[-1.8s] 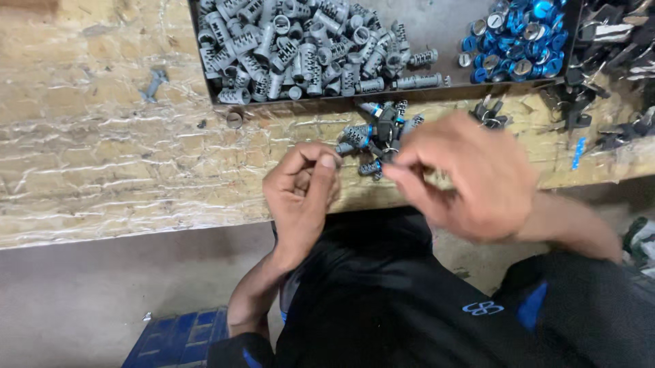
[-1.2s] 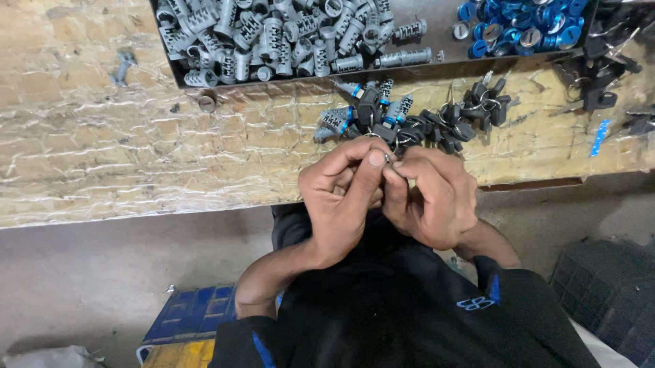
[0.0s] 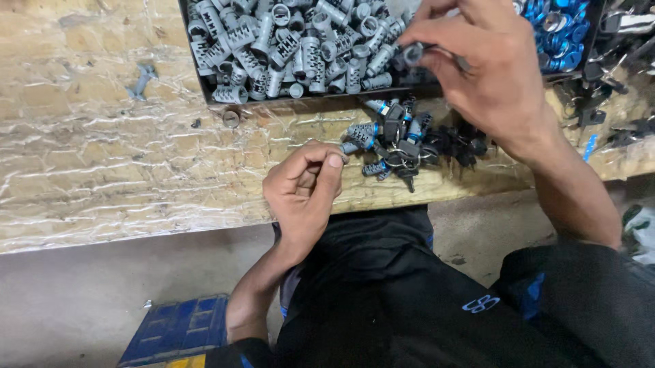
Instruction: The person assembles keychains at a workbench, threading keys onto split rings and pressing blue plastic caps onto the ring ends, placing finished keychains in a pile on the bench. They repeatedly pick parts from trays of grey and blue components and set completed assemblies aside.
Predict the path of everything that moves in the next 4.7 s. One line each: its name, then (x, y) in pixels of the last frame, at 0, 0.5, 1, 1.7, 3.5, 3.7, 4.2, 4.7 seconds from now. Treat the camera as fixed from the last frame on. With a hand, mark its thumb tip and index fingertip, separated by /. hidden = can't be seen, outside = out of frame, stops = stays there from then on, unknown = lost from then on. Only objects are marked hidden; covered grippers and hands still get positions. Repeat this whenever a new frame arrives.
grey lock cylinder: (412, 53) (429, 152) (417, 176) (406, 178) (342, 162) (401, 189) (388, 247) (353, 213)
blue cap: hidden hidden hidden hidden hidden (408, 178) (380, 195) (356, 210)
left hand: (332, 158)/(337, 158) (372, 172)/(380, 179) (399, 172)/(399, 178) (398, 176)/(391, 173) (340, 161)/(336, 151) (393, 195)/(393, 188) (385, 230)/(378, 210) (361, 210)/(355, 198)
right hand: (426, 51)/(414, 35) (430, 139)/(431, 126) (413, 180)/(427, 157) (405, 180)/(417, 164) (482, 29)/(480, 29) (421, 174)/(427, 166) (387, 257)/(390, 229) (414, 228)/(408, 229)

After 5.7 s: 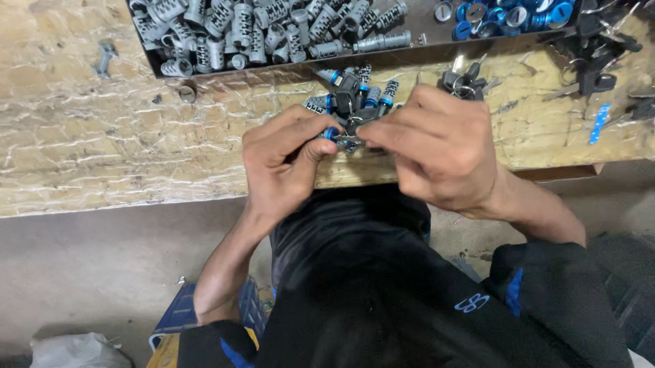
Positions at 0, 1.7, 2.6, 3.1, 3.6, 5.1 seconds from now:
left hand: (336, 142)/(334, 124) (335, 136)/(334, 131) (285, 111)/(287, 102) (282, 116)/(286, 113) (285, 113)/(290, 116) (355, 186)/(358, 189)
right hand: (393, 142)/(362, 126) (442, 42)/(437, 54) outside unknown

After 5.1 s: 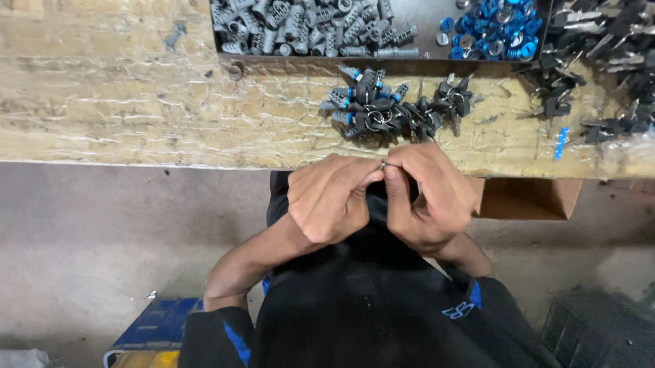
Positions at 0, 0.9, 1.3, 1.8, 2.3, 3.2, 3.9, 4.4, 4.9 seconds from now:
grey lock cylinder: hidden hidden hidden hidden hidden hidden (390, 32) (384, 69) (378, 79)
tiny metal lock part: (384, 165) hidden hidden (295, 64) (350, 82) (340, 84) (346, 75) (369, 68) hidden
left hand: (370, 162)/(375, 158) (309, 120)/(313, 120) (295, 94)/(302, 96) (282, 69)/(298, 72) (335, 87)/(350, 88) (334, 88)/(341, 85) (331, 75)/(344, 82) (354, 61)/(368, 75) (358, 72)/(360, 86)
right hand: (387, 159)/(393, 154) outside outside outside (352, 93)/(365, 86) (343, 99)/(348, 73) (396, 44)/(398, 20) (388, 80)/(400, 58) (378, 86)/(379, 60)

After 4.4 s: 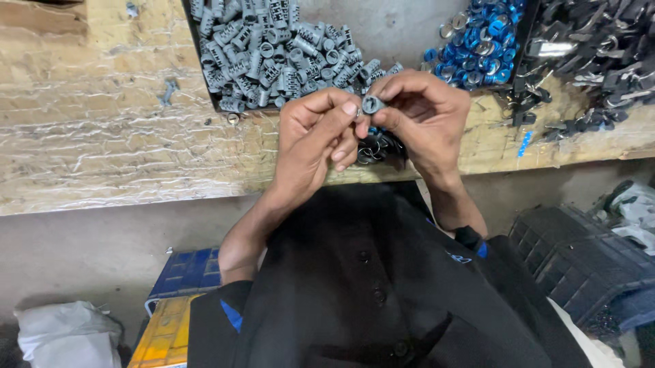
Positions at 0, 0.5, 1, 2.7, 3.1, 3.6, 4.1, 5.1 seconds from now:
grey lock cylinder: (372, 104) (366, 115) (358, 123) (327, 135) (345, 146) (351, 149) (357, 200) (331, 154)
blue cap: hidden hidden hidden hidden hidden (378, 104) (362, 121) (335, 152)
black-headed keys on a ring: hidden hidden hidden hidden hidden hidden (406, 144) (367, 171)
left hand: (344, 106)/(358, 117) (347, 109)/(350, 119) (349, 117)/(340, 119) (321, 127)/(320, 121) (341, 132)/(341, 124) (348, 146)/(347, 138) (362, 187)/(360, 168) (338, 155)/(339, 146)
right hand: (376, 115)/(386, 94) (366, 121)/(366, 97) (359, 129)/(358, 108) (459, 16)/(471, 18) (454, 32)/(451, 10) (386, 108)/(389, 104) (358, 203)/(368, 181) (374, 184)/(367, 167)

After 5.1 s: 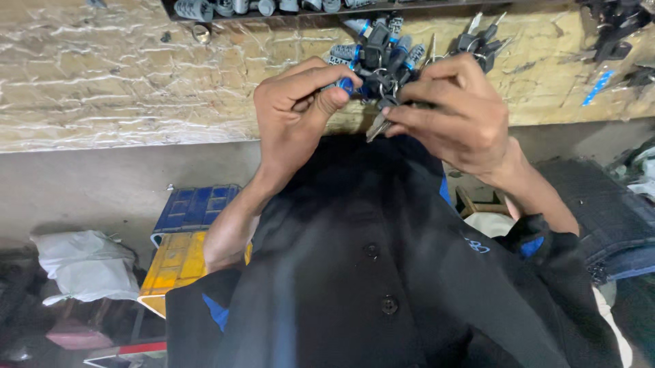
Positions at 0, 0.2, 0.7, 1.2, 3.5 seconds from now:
blue cap: (346, 84) (346, 85) (340, 90) (343, 99) hidden
black-headed keys on a ring: (387, 112) (385, 117) (388, 93) (362, 94) hidden
left hand: (350, 89)/(352, 76) (351, 92)/(353, 79) (345, 92)/(348, 82) (342, 108)/(348, 86) (342, 46)/(346, 46)
right hand: (393, 129)/(388, 106) (392, 133)/(388, 105) (381, 90)/(395, 77) (362, 92)/(374, 84) unknown

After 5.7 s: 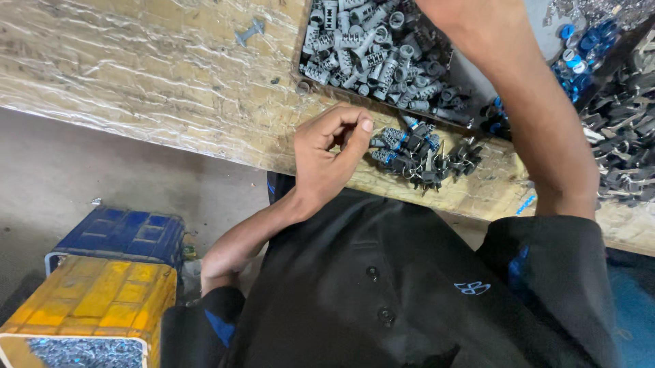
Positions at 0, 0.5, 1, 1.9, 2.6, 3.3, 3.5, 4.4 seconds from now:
grey lock cylinder: hidden hidden hidden hidden hidden hidden (472, 88) (416, 148)
tiny metal lock part: hidden hidden hidden (408, 141) (398, 141) (395, 150) (406, 137) hidden
left hand: (369, 123)/(369, 126) (366, 123)/(367, 124) (353, 115)/(360, 116) (395, 138)/(405, 137) (394, 141)/(399, 139) (387, 146)/(391, 150) (402, 136)/(404, 142) (411, 141)/(400, 145)

